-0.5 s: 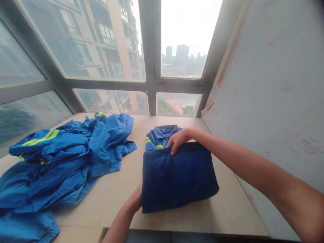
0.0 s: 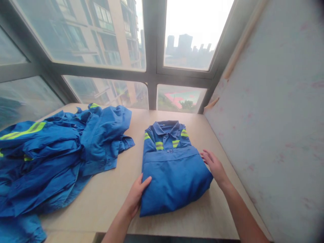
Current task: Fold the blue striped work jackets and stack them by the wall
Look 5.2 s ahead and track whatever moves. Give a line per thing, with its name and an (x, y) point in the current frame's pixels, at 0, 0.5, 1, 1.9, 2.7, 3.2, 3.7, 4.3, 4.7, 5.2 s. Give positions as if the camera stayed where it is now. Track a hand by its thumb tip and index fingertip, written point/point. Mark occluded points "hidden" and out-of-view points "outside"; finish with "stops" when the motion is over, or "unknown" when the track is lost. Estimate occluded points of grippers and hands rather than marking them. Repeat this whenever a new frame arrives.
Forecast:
blue striped work jacket: (172, 169) (172, 171) (174, 171) (174, 176) (179, 190) (179, 191) (178, 174) (170, 161) (174, 168) (176, 167)
left hand: (151, 177)/(152, 171) (152, 177)/(151, 172) (156, 175)/(155, 160) (170, 184)/(172, 169) (171, 194)/(181, 183) (174, 190)/(183, 178) unknown
right hand: (203, 154)/(200, 150) (201, 182)/(207, 169) (198, 174)/(196, 161) (188, 177)/(187, 164) outside outside/(183, 236) (186, 153)/(185, 147) (189, 151)/(190, 145) (197, 157)/(201, 151) (195, 145)/(191, 140)

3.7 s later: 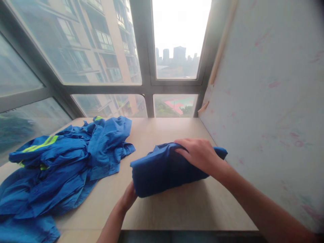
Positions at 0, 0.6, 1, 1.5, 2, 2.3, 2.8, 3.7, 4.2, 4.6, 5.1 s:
blue striped work jacket: (172, 170) (168, 162) (172, 168) (174, 166) (175, 166) (175, 168) (174, 166) (175, 166) (173, 165) (173, 166) (175, 169)
right hand: (175, 150)/(175, 145) (185, 152)/(186, 146) (193, 156)/(197, 151) (190, 146)/(187, 142) (191, 145)/(188, 141) (202, 157)/(201, 158) (196, 156)/(193, 154) (198, 154)/(194, 152) (187, 142)/(184, 139) (188, 140)/(187, 138) (194, 146)/(190, 143)

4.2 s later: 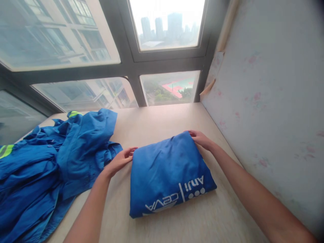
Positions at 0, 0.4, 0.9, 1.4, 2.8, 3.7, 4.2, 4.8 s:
blue striped work jacket: (169, 173) (169, 175) (172, 177) (175, 176) (179, 170) (190, 140) (190, 116) (191, 116)
left hand: (136, 156)/(139, 149) (143, 152)/(144, 147) (147, 149)/(147, 144) (147, 149)/(148, 145) (153, 165)/(152, 155) (144, 171)/(146, 161) (149, 170)/(148, 159) (150, 171)/(148, 159)
right hand: (186, 139)/(183, 134) (189, 137)/(186, 134) (197, 143)/(191, 139) (197, 141)/(194, 140) (193, 149)/(199, 141) (182, 150)/(182, 141) (183, 121)/(184, 116) (190, 143)/(188, 138)

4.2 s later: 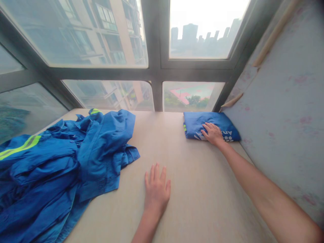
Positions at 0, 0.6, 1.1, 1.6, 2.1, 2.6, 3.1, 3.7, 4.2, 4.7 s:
blue striped work jacket: (105, 147) (105, 147) (105, 147) (118, 145) (169, 190) (186, 207) (215, 231) (214, 216) (193, 242) (209, 227)
left hand: (166, 180)/(165, 167) (168, 181)/(165, 168) (127, 148)/(113, 139) (127, 152)/(121, 143) (173, 204)/(168, 183) (196, 229)/(184, 194) (170, 235)/(167, 217) (169, 233)/(166, 213) (139, 205)/(129, 190) (145, 214)/(143, 199)
right hand: (202, 130)/(203, 125) (209, 156)/(207, 150) (208, 159)/(207, 151) (207, 159)/(206, 151) (213, 158)/(208, 156) (210, 193)/(201, 169) (260, 188)/(253, 172) (170, 189)/(170, 171) (171, 195)/(163, 191) (220, 172)/(213, 167)

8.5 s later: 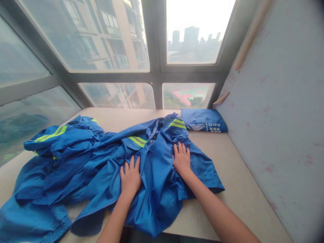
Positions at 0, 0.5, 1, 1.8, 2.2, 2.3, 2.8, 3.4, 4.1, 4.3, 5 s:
blue striped work jacket: (154, 169) (154, 169) (154, 169) (154, 169) (154, 169) (154, 169) (158, 173) (167, 169) (165, 172) stops
left hand: (136, 170)/(139, 158) (137, 164)/(139, 152) (137, 169)/(140, 157) (140, 172)/(140, 161) (114, 203)/(118, 187) (105, 205)/(111, 189) (70, 152)/(83, 140) (167, 212)/(173, 198) (147, 204)/(151, 202) (136, 216)/(139, 205) (174, 237)/(185, 224)
right hand: (174, 155)/(174, 145) (169, 155)/(169, 144) (193, 127)/(194, 120) (194, 150)/(191, 146) (207, 184)/(197, 174) (207, 180)/(198, 174) (236, 132)/(230, 136) (187, 202)/(182, 191) (185, 207)/(179, 190) (179, 211)/(174, 192) (200, 194)/(196, 188)

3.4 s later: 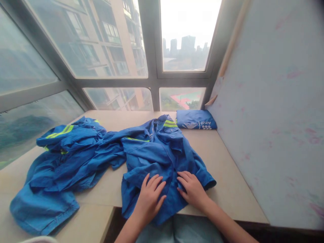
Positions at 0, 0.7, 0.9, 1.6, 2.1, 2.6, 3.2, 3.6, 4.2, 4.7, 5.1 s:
left hand: (162, 195)/(167, 183) (145, 186)/(148, 186) (136, 188)/(138, 182) (168, 216)/(177, 204) (167, 200)/(171, 195) (172, 204)/(177, 200) (169, 208)/(176, 202) (168, 210)/(174, 209) (170, 208)/(174, 208) (170, 209)/(175, 202) (172, 213)/(176, 209)
right hand: (180, 188)/(176, 179) (178, 192)/(173, 179) (172, 195)/(169, 181) (189, 179)/(188, 176) (188, 184)/(188, 181) (187, 188)/(185, 188) (184, 192)/(184, 181) (179, 200)/(174, 199) (178, 203)/(173, 204) (178, 205)/(175, 207) (178, 207)/(175, 210)

